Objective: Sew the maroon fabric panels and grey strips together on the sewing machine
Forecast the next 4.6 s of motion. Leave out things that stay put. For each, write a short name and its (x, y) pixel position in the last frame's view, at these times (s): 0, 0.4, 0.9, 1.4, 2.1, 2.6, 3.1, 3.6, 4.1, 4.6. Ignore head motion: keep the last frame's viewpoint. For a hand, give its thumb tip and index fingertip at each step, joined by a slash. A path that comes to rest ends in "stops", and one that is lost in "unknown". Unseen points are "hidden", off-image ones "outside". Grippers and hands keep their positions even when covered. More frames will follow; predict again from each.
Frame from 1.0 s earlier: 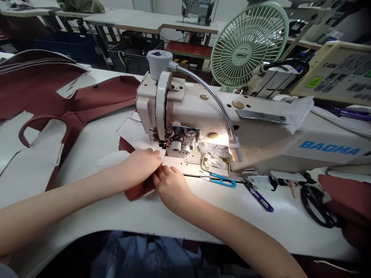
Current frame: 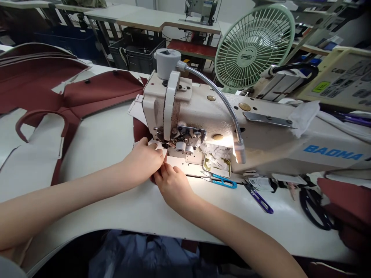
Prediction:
large maroon fabric panel assembly with white backing: (96, 93) (96, 93) (95, 93) (90, 89) (72, 83) (66, 80) (30, 97) outside (74, 211) (48, 210)
left hand: (153, 163)/(157, 160) (155, 157)/(157, 160) (155, 158)/(159, 160) (158, 154)/(164, 154) unknown
right hand: (162, 178)/(157, 172) (160, 172)/(157, 171) (162, 170)/(160, 172) (167, 165)/(164, 162) (171, 160)/(164, 152) (166, 158)/(161, 154) (163, 161)/(157, 158) (161, 163)/(156, 160) (151, 180)/(136, 171) (142, 190)/(133, 184)

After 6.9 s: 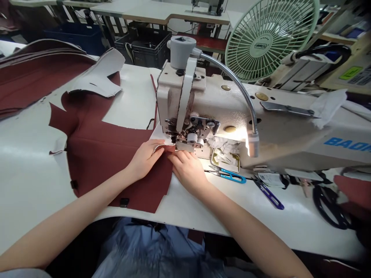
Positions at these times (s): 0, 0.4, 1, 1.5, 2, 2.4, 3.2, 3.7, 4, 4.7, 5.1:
large maroon fabric panel assembly with white backing: (107, 148) (112, 145) (117, 129) (120, 126) (120, 123) (120, 122) (119, 121) (119, 119) stops
left hand: (162, 149)/(169, 148) (169, 152)/(174, 151) (164, 148)/(171, 150) (165, 145)/(172, 148) (164, 142)/(170, 147) (167, 141)/(171, 145) stops
right hand: (173, 162)/(170, 159) (170, 165)/(168, 164) (168, 164)/(163, 156) (169, 164)/(164, 159) (169, 165)/(164, 160) (170, 161)/(165, 156) (170, 160)/(166, 152) (171, 158)/(166, 152) (169, 161)/(165, 152) (170, 163)/(164, 156) (171, 160)/(165, 153)

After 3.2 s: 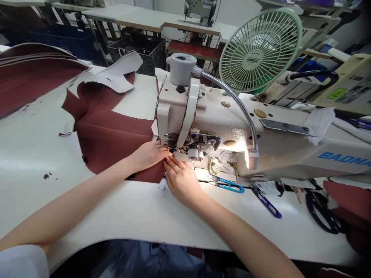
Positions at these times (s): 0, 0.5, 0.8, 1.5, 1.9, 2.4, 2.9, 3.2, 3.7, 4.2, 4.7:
large maroon fabric panel assembly with white backing: (113, 134) (113, 131) (113, 130) (113, 129) (110, 131) (110, 129) (108, 127) (112, 125) (77, 198) (30, 218) (25, 214)
left hand: (167, 153)/(169, 155) (167, 154)/(168, 156) (166, 152)/(168, 153) (167, 154)/(167, 160) (165, 154)/(167, 159) (163, 153)/(166, 155) (162, 155)/(166, 158) (142, 133)/(148, 130) (8, 209)/(26, 192) outside outside
right hand: (168, 172)/(163, 164) (168, 170)/(163, 163) (167, 173)/(162, 164) (168, 175)/(161, 168) (169, 172)/(162, 165) (168, 172)/(163, 159) (169, 171)/(163, 162) (171, 167)/(161, 160) (166, 180)/(150, 174) (4, 226)/outside outside

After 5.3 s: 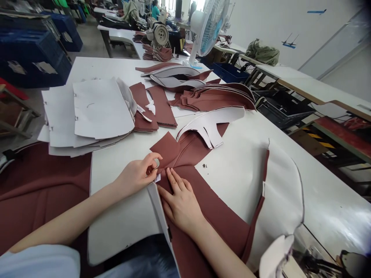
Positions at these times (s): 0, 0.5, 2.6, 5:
large maroon fabric panel assembly with white backing: (200, 202) (200, 210) hidden hidden
left hand: (155, 170)/(160, 160) (154, 173)/(148, 164) unknown

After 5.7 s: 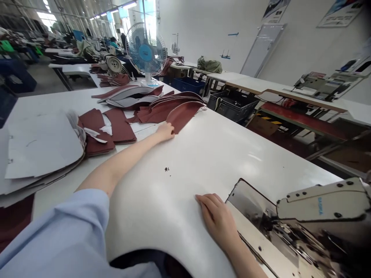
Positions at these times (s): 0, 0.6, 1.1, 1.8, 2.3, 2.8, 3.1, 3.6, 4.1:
curved maroon strip with grey edge: (183, 114) (206, 173) (225, 182) (227, 167) (240, 176) (245, 181) (246, 182) (251, 181) (252, 181)
short grey-backed fabric piece: hidden (88, 145) (90, 147) (228, 194) (240, 199) (253, 202) (253, 201) (253, 198) (256, 199)
left hand: (175, 134)/(173, 132) (156, 166)/(158, 159) (108, 148)/(106, 143) (249, 233)/(245, 240) (241, 247)/(264, 253) (240, 243)/(263, 247) (245, 239)/(260, 247) (251, 240)/(266, 246) (252, 241)/(270, 247)
right hand: (205, 203)/(196, 196) (215, 224)/(201, 205) (229, 245)/(219, 218) (235, 253)/(225, 231) (251, 265)/(241, 256) (247, 268)/(243, 259) (250, 268)/(244, 259) (261, 270)/(251, 253) (266, 274)/(256, 260)

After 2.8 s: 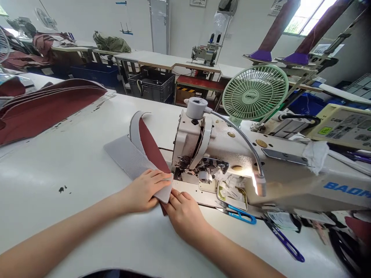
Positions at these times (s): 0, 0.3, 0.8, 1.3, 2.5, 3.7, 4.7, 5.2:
curved maroon strip with grey edge: (148, 145) (149, 145) (154, 142) (154, 141) (155, 137) (164, 124) (168, 122) (166, 121)
short grey-backed fabric piece: (133, 161) (134, 160) (140, 156) (141, 156) (145, 154) (150, 146) (151, 142) (150, 145)
left hand: (156, 195)/(172, 184) (159, 189)/(171, 186) (166, 186)/(177, 181) (167, 186)/(179, 181) (173, 185)/(179, 184) (176, 172)/(176, 179) (177, 170)/(174, 176) (173, 169)/(173, 170)
right hand: (165, 207)/(164, 203) (167, 206)/(163, 203) (174, 200)/(168, 194) (177, 200)/(171, 197) (180, 204)/(175, 201) (176, 191)/(174, 180) (224, 173)/(225, 172) (226, 180)/(221, 171)

